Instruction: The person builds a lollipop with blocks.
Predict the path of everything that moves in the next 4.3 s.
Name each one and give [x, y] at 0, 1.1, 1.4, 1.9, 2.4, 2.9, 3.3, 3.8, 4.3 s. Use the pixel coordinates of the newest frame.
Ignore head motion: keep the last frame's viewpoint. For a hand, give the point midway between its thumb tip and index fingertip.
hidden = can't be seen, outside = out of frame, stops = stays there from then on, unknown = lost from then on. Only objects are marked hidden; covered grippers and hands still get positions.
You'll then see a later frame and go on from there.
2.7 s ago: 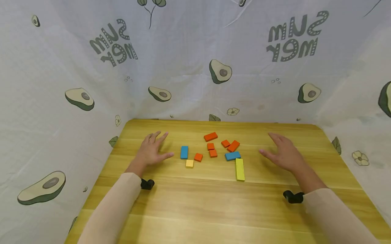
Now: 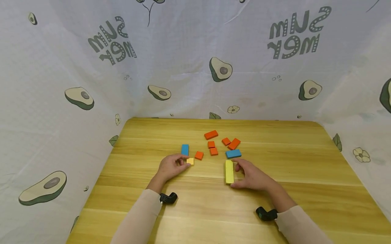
long yellow block: [229, 171] [212, 177] stops
small yellow square block: [190, 161] [190, 162] [189, 161] [192, 163] [198, 164] [207, 163] [210, 161] stops
left hand: [197, 163] [196, 164] [194, 164] [196, 166] [203, 167] [212, 166] [216, 163] [217, 161] [217, 160]
right hand: [238, 174] [221, 180] stops

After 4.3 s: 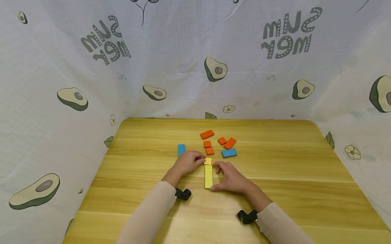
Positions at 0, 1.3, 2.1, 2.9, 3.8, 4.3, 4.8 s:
left hand: [213, 160] [214, 161] [217, 170] stops
right hand: [218, 179] [218, 180] [218, 179] [221, 172] [240, 141] [241, 143] [241, 144]

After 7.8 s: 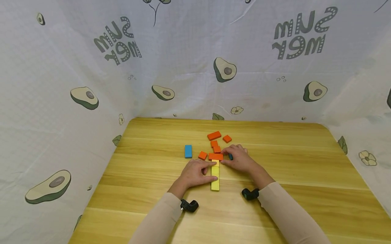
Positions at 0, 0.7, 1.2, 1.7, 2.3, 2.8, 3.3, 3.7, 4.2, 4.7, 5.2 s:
right hand: [229, 159] [228, 159] [228, 159] [228, 159] [228, 152] [226, 157] [226, 154] [225, 156] [226, 156] [226, 151] [226, 149]

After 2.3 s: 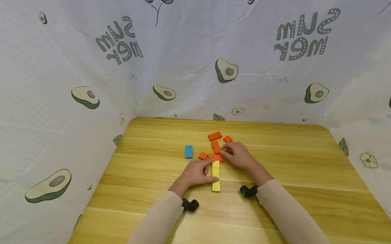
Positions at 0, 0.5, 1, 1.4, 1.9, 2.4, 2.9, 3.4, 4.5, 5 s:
right hand: [229, 153] [227, 157] [226, 155] [226, 157] [226, 157] [227, 152] [226, 150] [224, 151] [221, 150] [224, 144]

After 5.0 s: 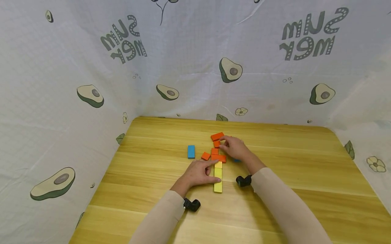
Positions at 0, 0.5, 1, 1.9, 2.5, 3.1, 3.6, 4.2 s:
small red square block: [217, 144] [217, 144] [219, 143] [224, 148] [223, 148] [221, 151] stops
right hand: [227, 145] [227, 145] [228, 144] [233, 149] [232, 149] [231, 152] [231, 153] [242, 147]

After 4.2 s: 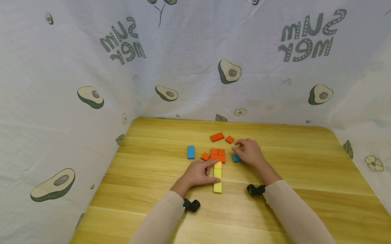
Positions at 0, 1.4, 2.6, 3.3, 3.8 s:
blue rectangular block: [237, 158] [241, 158] [234, 152] [229, 150] [229, 151]
right hand: [241, 147] [251, 156] [243, 153] [238, 151] [238, 151]

